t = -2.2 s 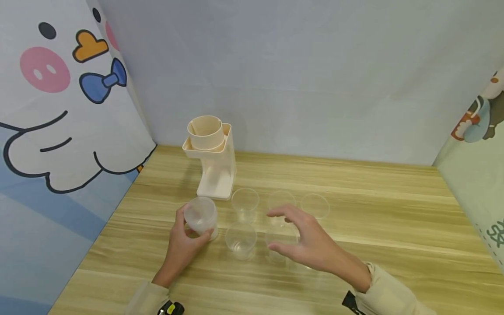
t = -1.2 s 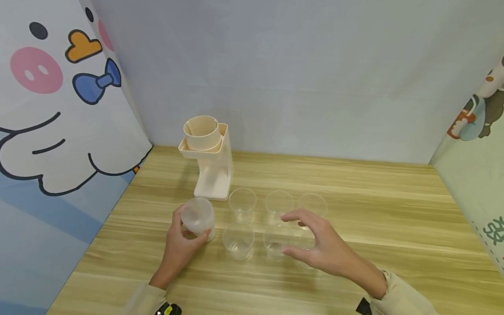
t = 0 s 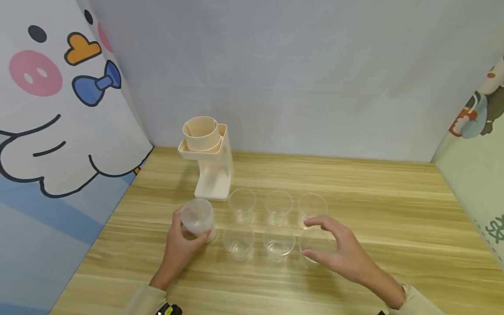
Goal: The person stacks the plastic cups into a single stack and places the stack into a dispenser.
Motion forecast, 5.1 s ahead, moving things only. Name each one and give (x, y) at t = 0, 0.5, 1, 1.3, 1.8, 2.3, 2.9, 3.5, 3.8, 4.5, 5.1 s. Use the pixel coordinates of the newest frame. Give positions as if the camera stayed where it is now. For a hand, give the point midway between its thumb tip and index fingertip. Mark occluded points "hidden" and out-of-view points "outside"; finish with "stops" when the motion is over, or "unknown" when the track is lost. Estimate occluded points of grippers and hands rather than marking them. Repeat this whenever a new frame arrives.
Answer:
clear plastic cup: (314, 248) (314, 248) (314, 248) (315, 247) (314, 246) (315, 246) (317, 245) (319, 244) (318, 241) (310, 237) (296, 232)
right hand: (296, 233) (301, 236) (302, 238) (305, 240) (304, 240) (305, 239) (307, 237) (310, 235) (308, 234) (299, 228) (288, 224)

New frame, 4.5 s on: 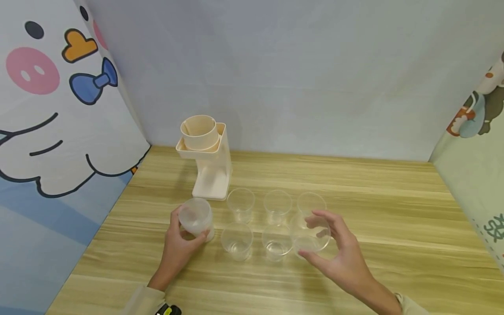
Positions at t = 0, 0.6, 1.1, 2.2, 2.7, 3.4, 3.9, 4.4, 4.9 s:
clear plastic cup: (310, 235) (296, 230) (284, 226) (266, 221) (258, 218) (248, 211) (235, 207) (225, 203) (213, 199)
right hand: (299, 227) (287, 223) (277, 220) (260, 215) (252, 213) (242, 206) (231, 202) (220, 198) (210, 194)

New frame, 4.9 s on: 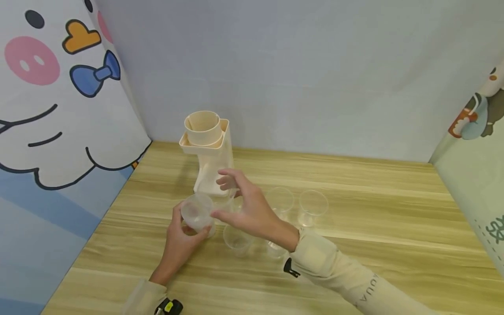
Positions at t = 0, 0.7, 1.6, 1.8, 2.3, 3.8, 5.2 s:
clear plastic cup: (217, 196) (197, 190) (191, 196) (194, 199) (196, 205) (197, 213) (197, 212)
right hand: (214, 191) (197, 185) (190, 192) (193, 194) (195, 198) (200, 205) (210, 207)

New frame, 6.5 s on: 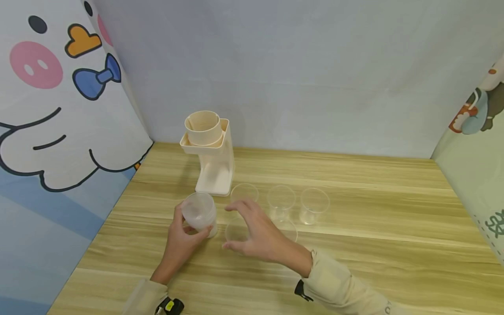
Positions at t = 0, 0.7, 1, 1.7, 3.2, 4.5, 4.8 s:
right hand: (223, 222) (227, 226) (229, 227) (231, 228) (234, 229) (231, 225) (231, 223)

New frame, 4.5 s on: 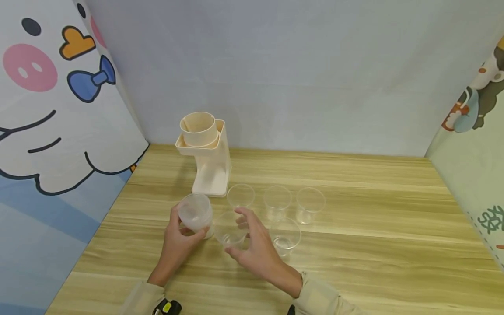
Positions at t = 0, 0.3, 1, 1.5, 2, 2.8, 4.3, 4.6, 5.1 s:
clear plastic cup: (231, 231) (231, 230) (230, 226) (230, 222) (226, 216) (221, 206) (199, 190) (195, 191) (191, 192)
right hand: (228, 224) (228, 223) (227, 220) (226, 216) (224, 209) (220, 199) (202, 184) (198, 186) (193, 186)

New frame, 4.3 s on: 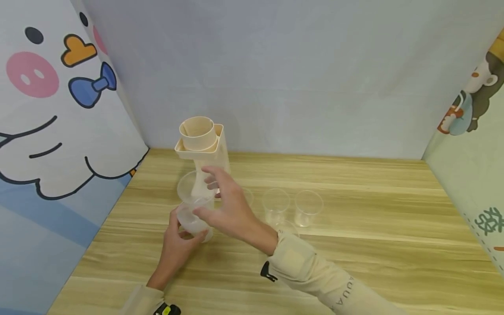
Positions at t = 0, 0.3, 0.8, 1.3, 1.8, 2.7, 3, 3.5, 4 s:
clear plastic cup: (196, 192) (193, 194) (188, 195) (187, 199) (189, 205) (192, 214) stops
right hand: (199, 187) (195, 189) (190, 189) (189, 192) (191, 196) (197, 203) (198, 205) (200, 207) (203, 210)

